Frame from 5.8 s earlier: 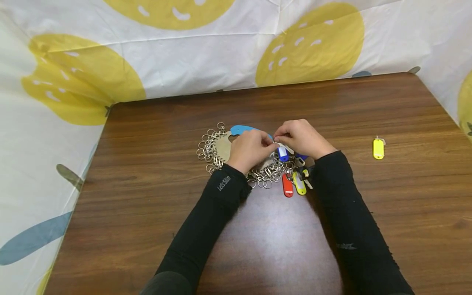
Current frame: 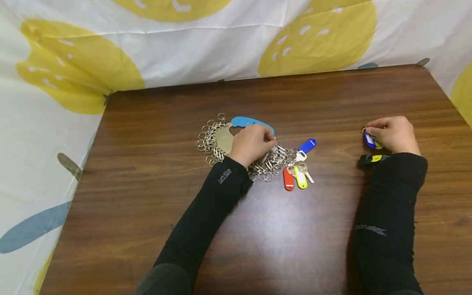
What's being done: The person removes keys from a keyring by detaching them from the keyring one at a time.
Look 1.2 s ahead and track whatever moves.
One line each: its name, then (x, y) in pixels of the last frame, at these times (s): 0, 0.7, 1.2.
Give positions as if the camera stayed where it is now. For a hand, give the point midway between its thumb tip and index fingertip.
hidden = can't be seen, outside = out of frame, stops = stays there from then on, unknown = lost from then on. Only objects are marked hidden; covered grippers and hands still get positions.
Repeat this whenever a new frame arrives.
right hand: (353, 128) (359, 122) (340, 117)

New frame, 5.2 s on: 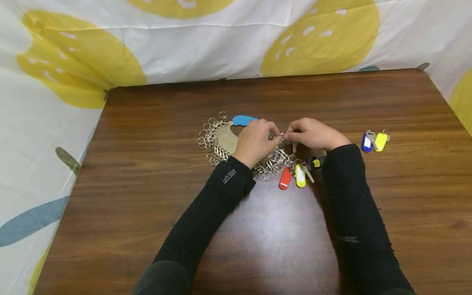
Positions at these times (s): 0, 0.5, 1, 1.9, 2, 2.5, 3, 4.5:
silver key with blue tag: (294, 143) (295, 131) (296, 131) (294, 138) (293, 138) (293, 134) (295, 135) (292, 144)

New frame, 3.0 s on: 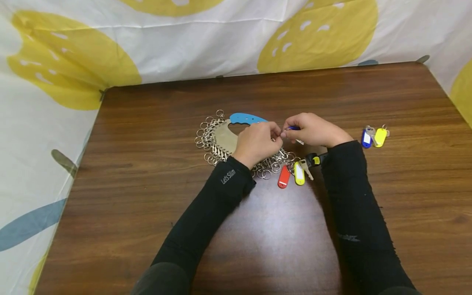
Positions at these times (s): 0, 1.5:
silver key with blue tag: (294, 132) (290, 142)

